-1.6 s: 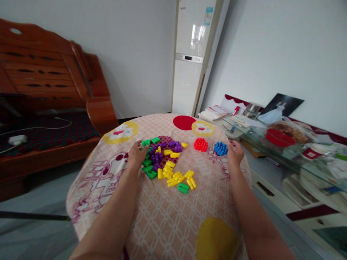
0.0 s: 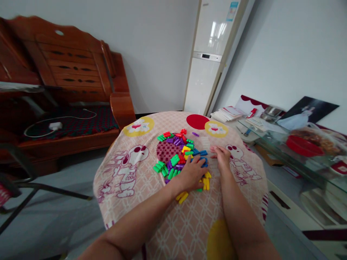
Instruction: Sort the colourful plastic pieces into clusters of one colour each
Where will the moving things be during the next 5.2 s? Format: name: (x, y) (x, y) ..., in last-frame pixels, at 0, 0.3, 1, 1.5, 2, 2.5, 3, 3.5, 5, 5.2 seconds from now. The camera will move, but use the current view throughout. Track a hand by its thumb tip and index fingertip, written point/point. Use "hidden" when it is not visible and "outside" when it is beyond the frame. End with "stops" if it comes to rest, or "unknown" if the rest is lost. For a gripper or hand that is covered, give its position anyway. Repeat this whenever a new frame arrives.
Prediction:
yellow plastic piece: (182, 197) (180, 195) (180, 195) (180, 195) (180, 195) (176, 188) (171, 181) (169, 187) stops
left hand: (203, 185)/(207, 173) (176, 154)/(181, 148) (157, 145)/(154, 140) (189, 133)/(187, 127) (192, 144)/(190, 141) (210, 196)/(212, 184) (185, 163)/(187, 164) (177, 127)/(178, 126) (168, 134)/(167, 135) (167, 135)/(167, 136)
right hand: (214, 147)/(212, 147) (215, 148)/(211, 147) (196, 152)/(194, 149) (206, 150)/(203, 151) (206, 150)/(203, 152) (208, 149)/(205, 151) (207, 150)/(204, 152) (197, 154)/(194, 155) (225, 148)/(224, 149) (232, 148)/(228, 148)

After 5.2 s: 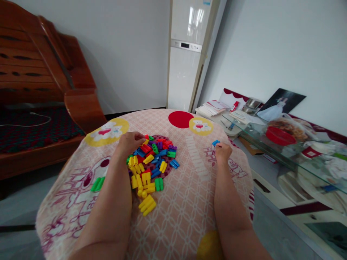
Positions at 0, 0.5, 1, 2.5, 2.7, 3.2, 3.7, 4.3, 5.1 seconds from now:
blue plastic piece: hidden hidden hidden (177, 156) (180, 157) (206, 146) (215, 145) stops
left hand: (144, 141)/(144, 141) (131, 146)/(132, 147) (137, 156)/(143, 148) (176, 152)/(178, 151) (178, 151)/(180, 150) (163, 141)/(165, 140) (157, 139)/(158, 138) (138, 155)/(139, 152) (160, 146)/(161, 143)
right hand: (218, 146)/(214, 146) (216, 143)/(216, 141) (202, 144)/(201, 143) (178, 151)/(176, 153) (182, 154)/(182, 157) (208, 146)/(207, 148) (217, 147)/(216, 147) (211, 143)/(211, 146) (189, 146)/(188, 148)

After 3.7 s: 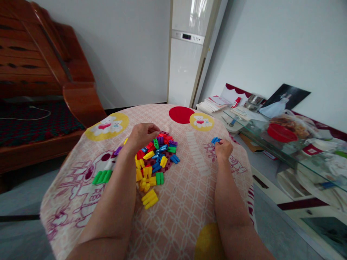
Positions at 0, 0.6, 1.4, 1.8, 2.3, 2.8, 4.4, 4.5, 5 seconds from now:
blue plastic piece: hidden hidden (162, 141) (180, 148) (218, 138) (215, 147) stops
left hand: (158, 134)/(158, 133) (138, 150)/(139, 147) (160, 141)/(162, 139) (176, 146)/(179, 145) (173, 142)/(174, 142) (172, 143)/(173, 142) (160, 149)/(163, 145) (160, 151)/(161, 146) (154, 147)/(161, 143)
right hand: (217, 143)/(216, 143) (211, 138)/(211, 142) (190, 142)/(189, 144) (184, 146)/(184, 147) (222, 138)/(221, 138) (227, 141)/(224, 144) (221, 138)/(217, 139) unknown

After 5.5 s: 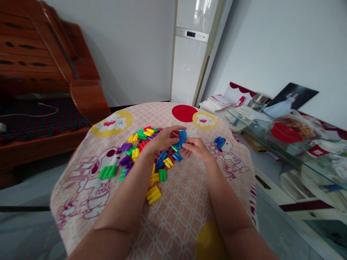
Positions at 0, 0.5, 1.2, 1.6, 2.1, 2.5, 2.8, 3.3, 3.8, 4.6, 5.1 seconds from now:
blue plastic piece: (180, 144) (186, 143) (218, 142) (217, 142) (224, 150) (222, 148) (220, 148) (219, 146) (222, 149) stops
blue plastic piece: (183, 134) (178, 131) (173, 129) (172, 128) (171, 128) (173, 131) stops
left hand: (180, 141)/(187, 131) (178, 134)/(176, 130) (174, 130)/(171, 126) (172, 130)/(170, 126) (171, 129)/(169, 126) (174, 132)/(172, 129) stops
right hand: (181, 145)/(182, 150) (190, 141)/(190, 142) (221, 139)/(218, 139) (221, 139)/(219, 138) (231, 136)/(227, 135) unknown

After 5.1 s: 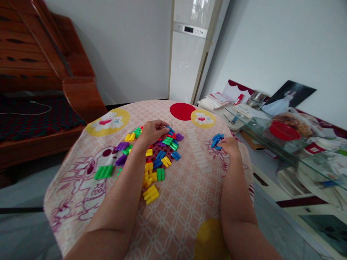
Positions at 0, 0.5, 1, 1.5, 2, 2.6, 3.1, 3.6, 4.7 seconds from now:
blue plastic piece: (170, 130) (170, 130) (170, 131) (171, 130) (170, 130) (169, 129) (169, 130) (169, 129) (180, 136)
left hand: (171, 130)/(169, 128) (171, 130)/(169, 128) (171, 131)/(169, 128) (171, 131)/(169, 128) (170, 130)/(169, 128) (170, 130)/(168, 127) (170, 129)/(168, 127) (169, 129)/(167, 127) (181, 135)/(180, 133)
right hand: (218, 145)/(218, 144) (226, 139)/(222, 137) (226, 140)/(221, 137) (222, 137)/(222, 135) (226, 135)/(223, 138) (206, 144)/(204, 141) (208, 142)/(207, 139) (213, 143)/(213, 141) (181, 139)/(179, 134)

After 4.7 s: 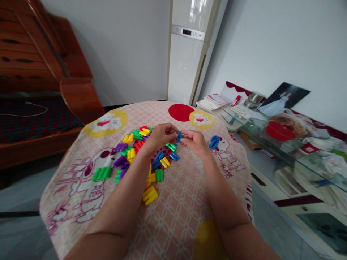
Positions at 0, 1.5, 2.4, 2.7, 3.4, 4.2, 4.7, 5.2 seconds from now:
blue plastic piece: (174, 157) (174, 157) (174, 157) (174, 157) (174, 157) (202, 136) (208, 139) hidden
left hand: (179, 136)/(178, 134) (164, 131)/(163, 129) (164, 131)/(164, 130) (165, 131)/(165, 130) (164, 130)/(163, 129) (163, 130)/(162, 129) (163, 130)/(162, 129) (158, 128)/(157, 127)
right hand: (179, 139)/(178, 135) (195, 134)/(192, 135) (202, 133)/(200, 133) (211, 135)/(209, 136) (182, 147)/(183, 148) (202, 138)/(201, 137) (207, 140)/(207, 139) (199, 135)/(197, 134)

